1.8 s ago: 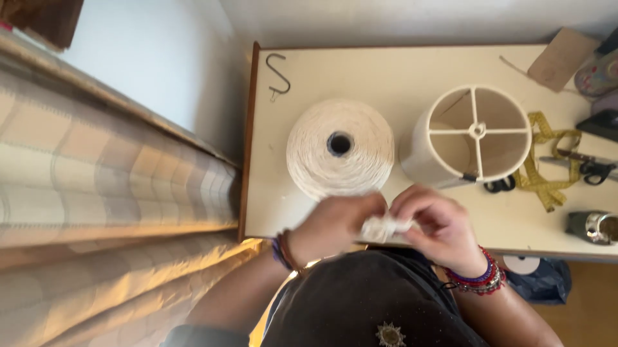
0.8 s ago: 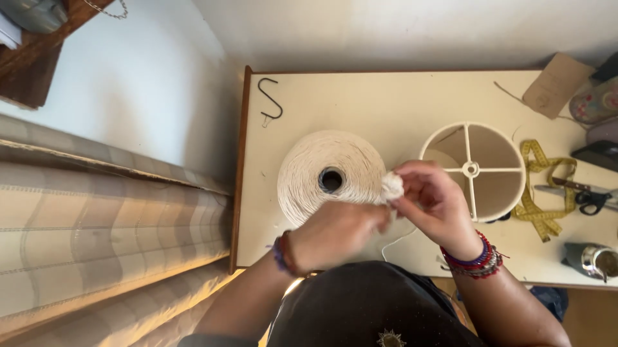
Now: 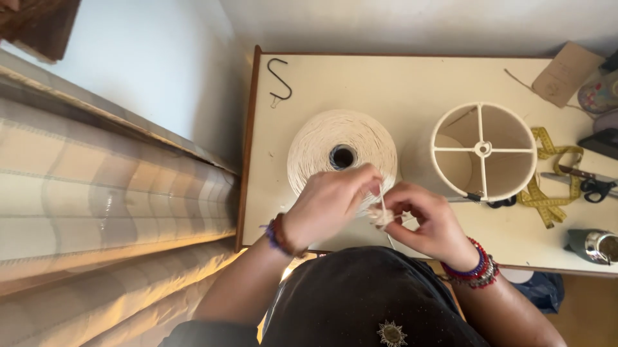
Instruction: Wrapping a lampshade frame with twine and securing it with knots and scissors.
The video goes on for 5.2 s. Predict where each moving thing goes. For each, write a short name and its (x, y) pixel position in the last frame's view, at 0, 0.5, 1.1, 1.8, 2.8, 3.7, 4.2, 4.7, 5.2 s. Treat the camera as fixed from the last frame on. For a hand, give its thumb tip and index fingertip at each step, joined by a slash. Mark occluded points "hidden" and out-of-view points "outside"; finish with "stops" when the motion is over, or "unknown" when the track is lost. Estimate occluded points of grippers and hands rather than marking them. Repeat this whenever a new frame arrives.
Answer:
small ball of cream twine: (380, 216) (391, 197) (394, 194) (401, 203) (388, 220) (395, 200) (392, 219) (409, 207) (410, 219)
left hand: (369, 181)/(377, 188) (385, 234)/(393, 241) (390, 235)/(393, 243) (399, 221)/(405, 231) (382, 205)/(390, 208) (396, 235)/(393, 242) (378, 193)/(389, 199) (398, 233)/(397, 237) (411, 233)/(416, 242)
right hand: (379, 222)/(380, 207) (391, 206)/(398, 187) (396, 202)/(404, 185) (397, 216)/(401, 190) (387, 224)/(394, 211) (398, 204)/(406, 191) (396, 224)/(402, 210) (413, 211)/(426, 192) (404, 220)/(411, 210)

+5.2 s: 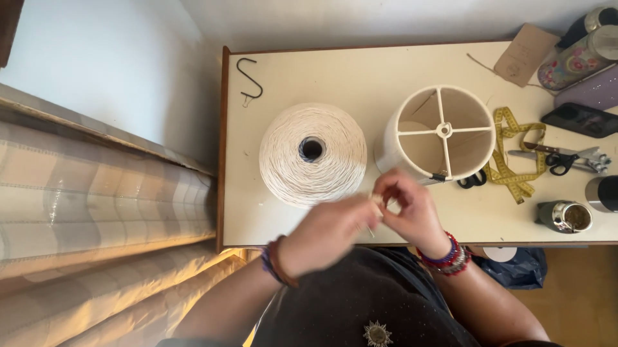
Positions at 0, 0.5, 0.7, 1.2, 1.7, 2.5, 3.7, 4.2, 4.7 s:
small ball of cream twine: (376, 202) (368, 221) (380, 200) (368, 209) (375, 198) (384, 206) (367, 218) (376, 198) (371, 216)
left hand: (373, 214)/(379, 222) (359, 194)/(362, 201) (374, 214)/(370, 224) (354, 192)/(356, 195) (376, 232)/(378, 246) (371, 206)/(379, 212) (357, 194)/(367, 198) (379, 233)/(378, 247) (364, 189)/(364, 192)
right hand: (370, 203)/(375, 193) (369, 230)/(373, 211) (374, 206)/(383, 194) (371, 219)/(380, 189) (376, 206)/(384, 187) (380, 214)/(385, 198) (368, 225)/(374, 207) (380, 206)/(388, 188) (375, 228)/(383, 205)

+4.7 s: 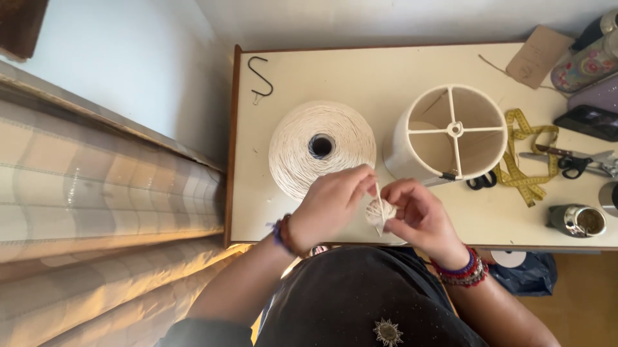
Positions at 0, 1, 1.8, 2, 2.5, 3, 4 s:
small ball of cream twine: (380, 212) (388, 201) (373, 207) (386, 194) (383, 188) (379, 207) (376, 208)
left hand: (373, 183)/(372, 187) (372, 211)/(381, 218) (364, 202)/(360, 210) (364, 198)/(366, 206) (378, 229)/(378, 239) (374, 190)/(378, 201) (363, 200)/(368, 208)
right hand: (383, 224)/(391, 201) (384, 209)/(394, 195) (372, 218)/(380, 203) (391, 205)/(391, 178) (382, 203)/(393, 180) (378, 217)/(385, 198) (378, 221)/(389, 201)

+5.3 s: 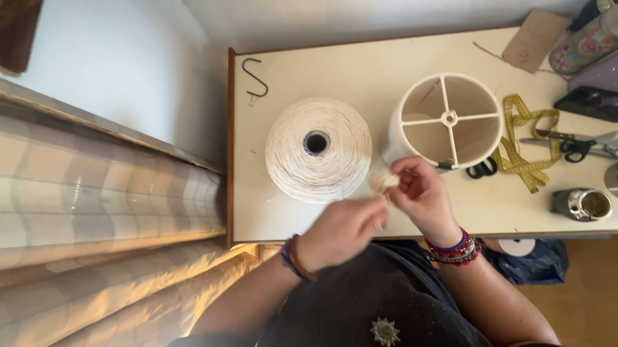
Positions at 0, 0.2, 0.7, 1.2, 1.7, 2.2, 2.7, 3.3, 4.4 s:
small ball of cream twine: (383, 180) (383, 212) (446, 201) (490, 148) (457, 132) (328, 185) (293, 225) (303, 204) (287, 162)
large spool of cream twine: (318, 148) (318, 148) (318, 148) (318, 148) (318, 148) (318, 148) (318, 148) (318, 148) (290, 100)
black-handled scissors: (481, 169) (481, 169) (481, 169) (478, 161) (502, 184) (418, 204) (325, 200) (336, 179) (344, 171)
left hand: (386, 215)/(384, 223) (381, 192)/(382, 194) (461, 206)/(464, 186) (502, 154)/(495, 144) (462, 142)/(462, 123) (337, 197)/(325, 161) (297, 237)/(299, 189) (306, 215)/(310, 174) (298, 164)/(284, 153)
right hand: (386, 188)/(396, 171) (390, 218)/(388, 190) (442, 214)/(450, 200) (479, 177)/(483, 157) (498, 190)/(502, 185) (435, 238)/(406, 206) (347, 223)/(322, 215) (336, 207)/(335, 198) (335, 189)/(340, 163)

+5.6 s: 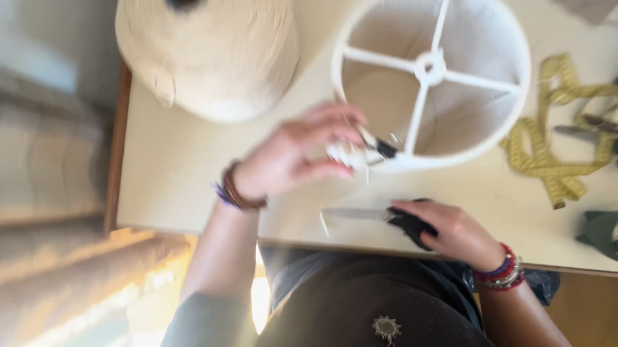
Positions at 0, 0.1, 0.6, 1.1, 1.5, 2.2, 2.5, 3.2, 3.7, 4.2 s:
small ball of cream twine: (344, 154) (332, 162) (309, 161) (372, 222) (384, 213) (422, 203) (418, 201) (425, 223) (420, 237) (443, 221)
black-handled scissors: (394, 217) (404, 219) (444, 190) (444, 172) stops
twine-wrapped lampshade: (425, 79) (405, 86) (363, 91) (364, 99) stops
left hand: (356, 174)/(362, 142) (341, 181)/(345, 148) (324, 165)/(314, 146) (375, 226)/(374, 211) (383, 221)/(382, 217) (386, 213)/(383, 206) (390, 221)/(384, 217) (330, 202)/(323, 204) (408, 257)/(389, 239) (317, 199)/(320, 222)
right hand: (420, 234)/(393, 204) (432, 237)/(405, 209) (466, 218)/(451, 184) (449, 203)/(442, 189) (378, 220)/(384, 195) (418, 211)/(416, 184) (429, 196)/(407, 182) (413, 227)/(404, 219) (400, 248)/(396, 233) (423, 226)/(417, 215)

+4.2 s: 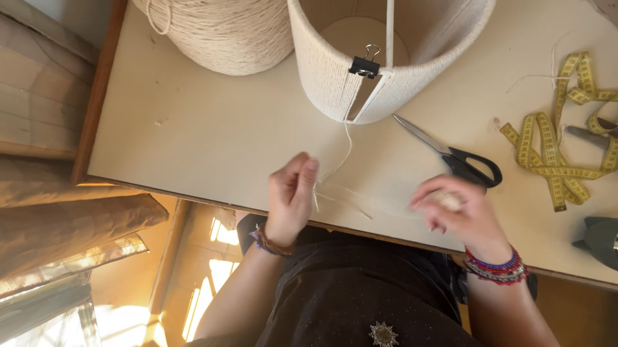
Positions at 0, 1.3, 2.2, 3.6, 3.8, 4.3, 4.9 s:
small ball of cream twine: (445, 201) (499, 113) stops
left hand: (313, 161)/(312, 188) (352, 211)/(356, 152) (319, 182)/(318, 185) (369, 198)/(372, 201) (380, 210)/(379, 212) (327, 176)/(330, 175) (345, 168)/(345, 160)
right hand: (420, 207)/(415, 196) (370, 191)/(366, 173) (428, 174)/(428, 172) (425, 176)/(408, 168) (417, 187)/(398, 178) (450, 183)/(446, 186) (362, 145)/(352, 152)

